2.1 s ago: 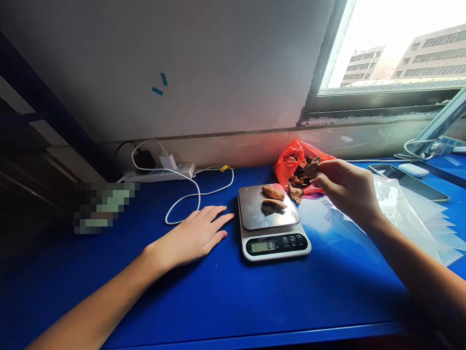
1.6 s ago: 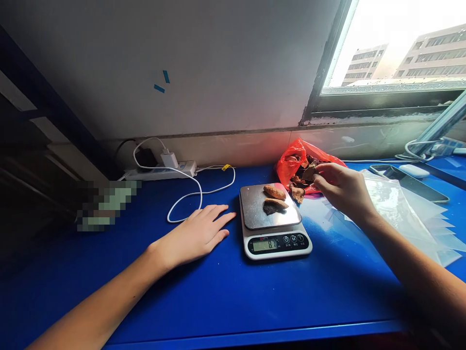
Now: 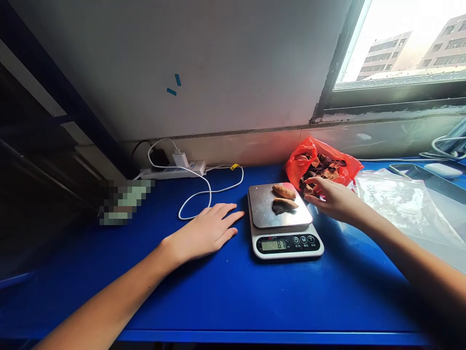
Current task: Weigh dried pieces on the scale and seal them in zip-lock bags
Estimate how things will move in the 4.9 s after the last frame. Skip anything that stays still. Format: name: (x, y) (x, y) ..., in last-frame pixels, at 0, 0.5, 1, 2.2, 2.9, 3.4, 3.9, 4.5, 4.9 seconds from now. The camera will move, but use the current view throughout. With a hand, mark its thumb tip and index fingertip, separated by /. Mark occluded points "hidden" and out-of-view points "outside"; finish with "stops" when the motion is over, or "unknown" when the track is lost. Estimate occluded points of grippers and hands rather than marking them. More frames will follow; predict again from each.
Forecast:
large curled dried peel, dark outside and tan inside: (309, 191) (312, 191) (314, 177) (315, 182) (325, 172) (323, 167) (327, 164) (316, 172) (302, 184)
right hand: (307, 196)/(306, 190) (309, 194)/(310, 196) (320, 178)/(319, 177) (324, 179)/(322, 172) (331, 179)/(326, 166) (326, 174)/(326, 171) (328, 171)/(330, 167) (320, 176)/(320, 173) (310, 185)/(307, 185)

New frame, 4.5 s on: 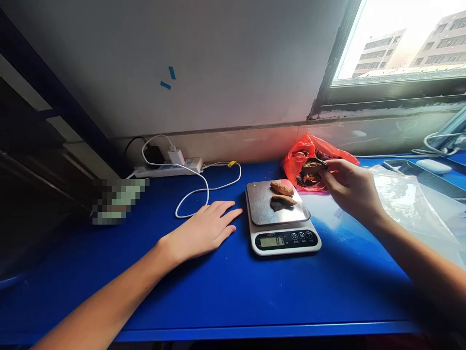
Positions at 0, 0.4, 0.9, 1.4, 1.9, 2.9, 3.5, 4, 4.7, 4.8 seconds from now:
large curled dried peel, dark outside and tan inside: (314, 169) (300, 181) (283, 203) (268, 216) (263, 238) (265, 239) (266, 240) (265, 238) (264, 230) (264, 230)
left hand: (233, 227)/(241, 213) (233, 228)/(241, 213) (239, 218)/(246, 205) (252, 241)/(262, 232) (256, 234)/(261, 222) (257, 240)/(261, 232) (257, 242)/(264, 230) (255, 240)/(263, 238) (253, 234)/(258, 221) (253, 234)/(258, 224)
right hand: (318, 173)/(317, 170) (308, 181)/(305, 182) (297, 208)/(287, 205) (279, 239)/(266, 228) (282, 253)/(268, 255) (277, 242)/(271, 237) (275, 244)/(273, 244) (275, 243)/(270, 239) (278, 235)/(274, 233) (278, 236)/(274, 234)

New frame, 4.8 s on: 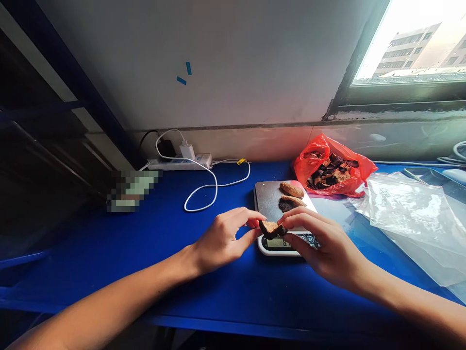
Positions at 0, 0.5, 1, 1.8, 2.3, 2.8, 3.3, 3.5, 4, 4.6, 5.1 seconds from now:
large curled dried peel, dark outside and tan inside: (272, 229) (270, 243) (271, 244) (274, 256) (275, 257) (275, 257) (274, 252) (274, 252) (276, 257) (275, 255) (266, 238)
left hand: (261, 232)/(266, 223) (260, 235)/(266, 232) (260, 235)/(264, 233) (263, 242)/(268, 243) (263, 243)/(268, 245) (264, 245)/(268, 245) (261, 242)/(265, 243) (261, 242)/(265, 243) (264, 246)/(268, 247) (264, 245)/(268, 244) (259, 232)/(262, 224)
right hand: (286, 236)/(283, 234) (278, 255)/(279, 256) (276, 262)/(278, 255) (278, 265)/(279, 268) (278, 264)/(280, 270) (278, 272)/(280, 273) (279, 263)/(281, 264) (279, 259)/(281, 265) (280, 262)/(284, 273) (279, 263)/(285, 271) (282, 254)/(281, 252)

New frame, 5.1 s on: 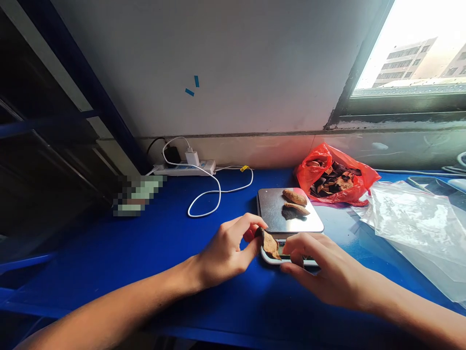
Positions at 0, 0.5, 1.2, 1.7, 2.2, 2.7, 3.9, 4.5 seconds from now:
large curled dried peel, dark outside and tan inside: (270, 245) (257, 212) (269, 231) (270, 229) (270, 227) (271, 230) (270, 239) (270, 240)
left hand: (263, 238)/(266, 231) (255, 217)/(258, 204) (263, 238)/(271, 225) (266, 238)/(271, 224) (262, 235)/(270, 217) (260, 231)/(268, 224) (258, 239)/(262, 245) (258, 239)/(259, 247)
right hand: (286, 262)/(285, 260) (289, 261)/(290, 262) (287, 246)/(285, 248) (291, 240)/(284, 239) (291, 237)/(285, 237) (291, 238)/(286, 239) (288, 249)/(282, 251) (287, 249)/(281, 251)

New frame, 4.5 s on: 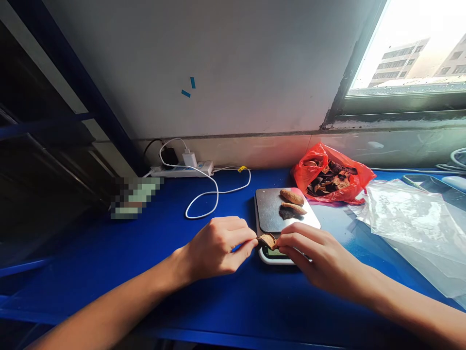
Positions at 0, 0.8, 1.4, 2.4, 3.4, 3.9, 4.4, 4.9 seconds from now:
large curled dried peel, dark outside and tan inside: (267, 240) (275, 215) (279, 213) (279, 213) (279, 213) (271, 247) (271, 233) (285, 220)
left hand: (255, 240)/(257, 248) (254, 234)/(259, 226) (253, 235)/(258, 229) (242, 238)/(248, 223) (254, 231)/(263, 218) (267, 250)/(273, 246) (271, 234)/(279, 232) (264, 222)/(271, 228)
right hand: (285, 249)/(278, 252) (291, 225)/(285, 225) (303, 213)/(296, 208) (311, 204)/(310, 202) (292, 232)/(275, 228) (293, 237)/(278, 229) (290, 236)/(282, 223) (307, 220)/(297, 221)

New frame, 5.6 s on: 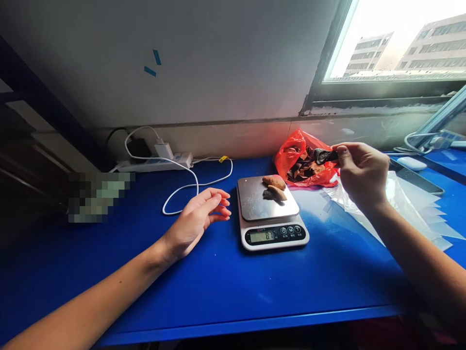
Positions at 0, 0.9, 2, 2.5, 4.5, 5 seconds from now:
narrow tan dried peel piece: hidden hidden hidden (289, 178) (265, 204) (265, 204)
left hand: (225, 194)/(228, 198) (223, 193)/(226, 198) (229, 201)/(231, 207) (232, 203)/(232, 209) (234, 208)/(235, 214) (235, 210)/(236, 215)
right hand: (339, 150)/(332, 150) (302, 140)/(305, 138) unknown

